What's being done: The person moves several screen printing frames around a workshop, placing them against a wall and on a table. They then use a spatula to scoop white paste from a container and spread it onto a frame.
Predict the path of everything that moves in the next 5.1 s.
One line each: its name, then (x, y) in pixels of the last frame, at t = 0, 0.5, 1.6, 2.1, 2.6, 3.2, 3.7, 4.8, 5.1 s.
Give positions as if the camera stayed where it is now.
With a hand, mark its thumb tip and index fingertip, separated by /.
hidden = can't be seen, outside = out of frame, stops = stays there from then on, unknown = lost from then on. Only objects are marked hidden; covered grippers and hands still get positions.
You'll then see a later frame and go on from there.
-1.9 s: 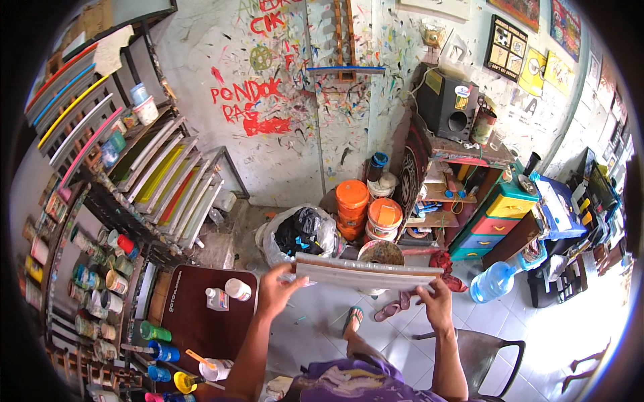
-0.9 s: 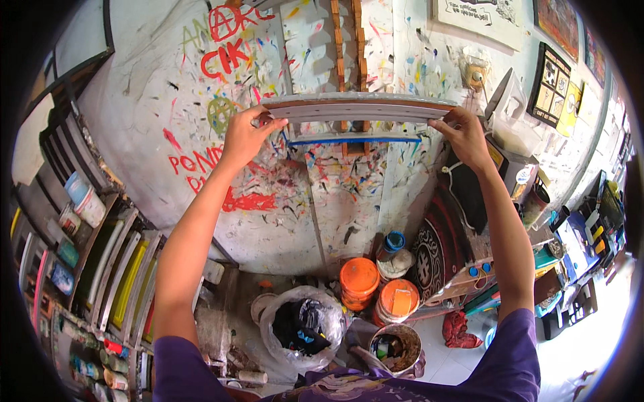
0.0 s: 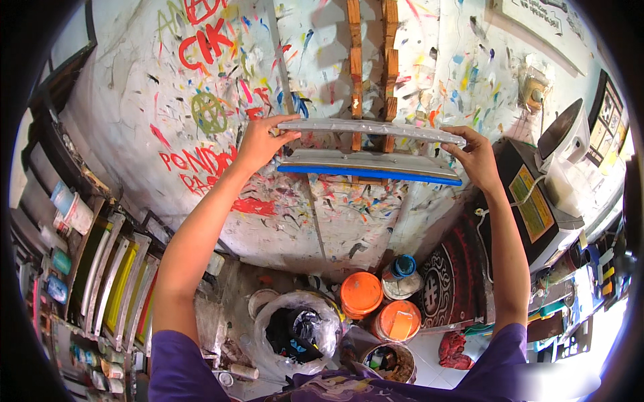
left hand: (300, 136)/(298, 115) (222, 297)/(221, 293) unknown
right hand: (445, 147)/(445, 131) (466, 261)/(465, 252) unknown

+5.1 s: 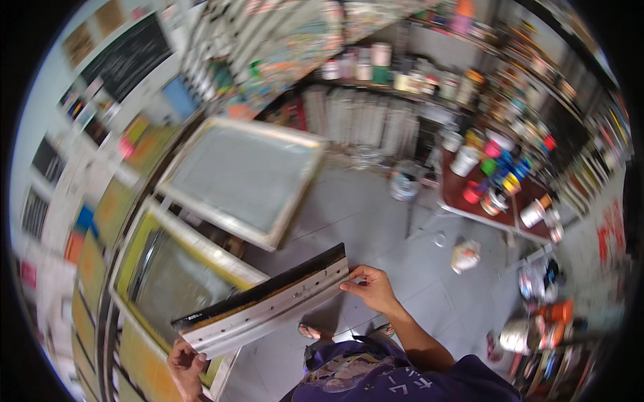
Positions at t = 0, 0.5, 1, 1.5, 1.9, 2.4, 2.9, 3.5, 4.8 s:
aluminium squeegee with black-inked blade: (266, 304) (489, 282) (543, 298) (568, 297) (590, 299) (614, 281) hidden hidden hidden
left hand: (203, 357)/(193, 345) (429, 275)/(430, 265) (530, 259)/(535, 248) (570, 258)/(572, 251) (592, 266)/(595, 260) (612, 253)/(613, 247) unknown
right hand: (343, 284)/(347, 281) (520, 310)/(522, 309) (540, 338)/(540, 342) (554, 336)/(553, 339) (578, 333)/(577, 337) (607, 316)/(606, 318) unknown

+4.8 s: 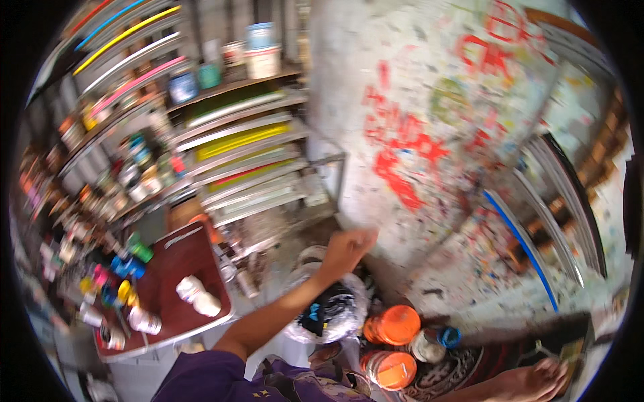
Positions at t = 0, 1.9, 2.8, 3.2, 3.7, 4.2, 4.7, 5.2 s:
black-handled spatula: hidden hidden hidden (94, 274) (94, 274) (94, 274) (91, 277) (80, 279)
left hand: (372, 242)/(370, 235) outside (86, 382)/(89, 381) (75, 359)/(79, 360) (69, 327)/(69, 324) (87, 306)/(87, 299) (98, 291)/(90, 271) (89, 293)/(87, 281)
right hand: (558, 362)/(564, 363) (170, 395)/(170, 384) (103, 377)/(106, 377) (81, 356)/(86, 357) (78, 325)/(81, 323) (76, 280)/(77, 275) (89, 273)/(92, 274) (78, 276)/(81, 276)

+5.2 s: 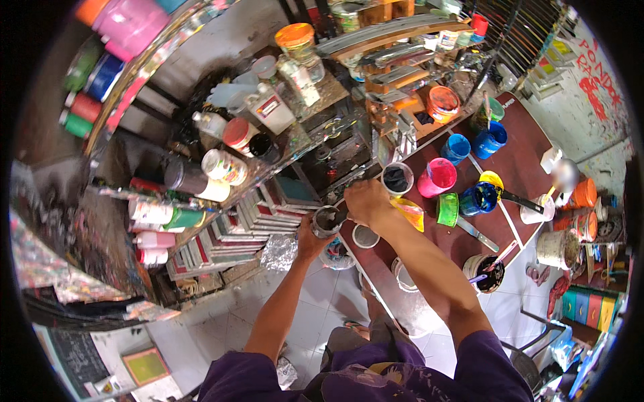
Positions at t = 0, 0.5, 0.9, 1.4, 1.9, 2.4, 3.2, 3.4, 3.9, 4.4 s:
black-handled spatula: (341, 215) (261, 392) outside outside outside outside outside outside outside outside
small cup of dark gray ink: (327, 221) (256, 388) outside outside outside outside outside outside outside outside
left hand: (336, 237)/(316, 215) (284, 364)/(247, 361) outside outside (316, 401)/(282, 399) (307, 394)/(276, 393) (315, 391)/(281, 388) (315, 393)/(282, 390) (317, 401)/(286, 400) outside
right hand: (353, 207)/(356, 204) (262, 397)/(263, 392) outside outside outside outside outside/(378, 397) outside/(378, 397) outside outside

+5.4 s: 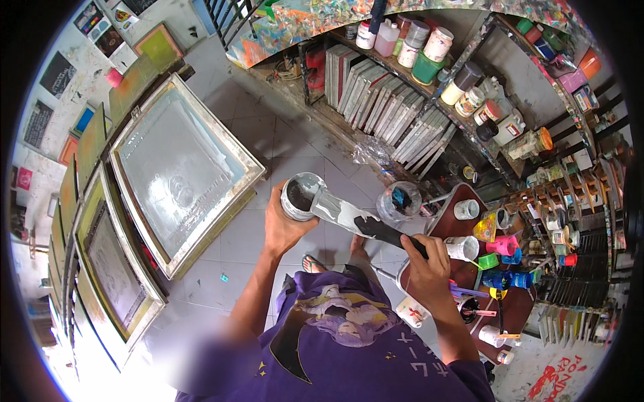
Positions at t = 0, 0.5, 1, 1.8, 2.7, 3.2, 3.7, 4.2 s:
black-handled spatula: (366, 223) (363, 214) (345, 222) (370, 218) (378, 236) (349, 229) (406, 234) (455, 239)
small cup of dark gray ink: (304, 196) (310, 203) (305, 196) (316, 208) (297, 202) (308, 205) (344, 170) (422, 158)
left hand: (318, 215)/(295, 182) (327, 221)/(301, 189) (327, 213)/(296, 178) (331, 225)/(306, 192) (314, 223)/(289, 189) (321, 223)/(299, 189) (355, 191)/(342, 167) (419, 174)/(415, 153)
right hand: (415, 255)/(406, 236) (397, 255)/(397, 238) (371, 257)/(368, 257) (402, 259)/(400, 242) (424, 269)/(417, 250) (378, 264)/(372, 256) (425, 267)/(417, 261) (458, 270)/(453, 262)

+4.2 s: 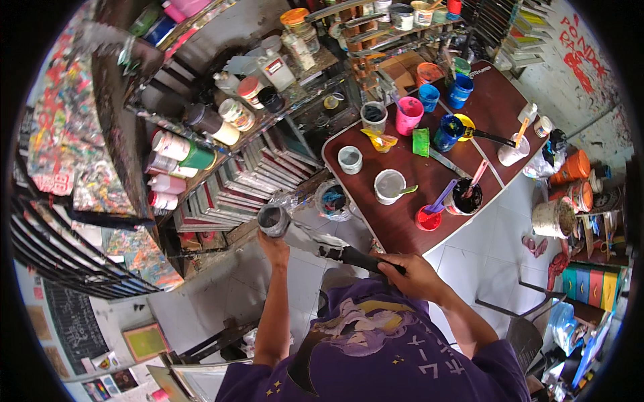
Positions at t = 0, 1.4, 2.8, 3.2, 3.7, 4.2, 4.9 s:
black-handled spatula: (347, 255) (376, 226) (239, 336) (241, 382) (229, 369) (241, 382) outside
small cup of dark gray ink: (273, 220) (329, 149) hidden hidden hidden hidden hidden
small cup of light gray ink: (349, 159) (351, 163) (261, 394) outside outside outside outside
left hand: (288, 227)/(269, 221) (358, 187)/(339, 165) (278, 368)/(261, 382) outside outside outside outside
right hand: (383, 267)/(376, 259) (396, 259)/(394, 253) (272, 343)/(257, 329) (242, 376)/(227, 371) (220, 364)/(210, 359) (228, 375)/(220, 373) outside

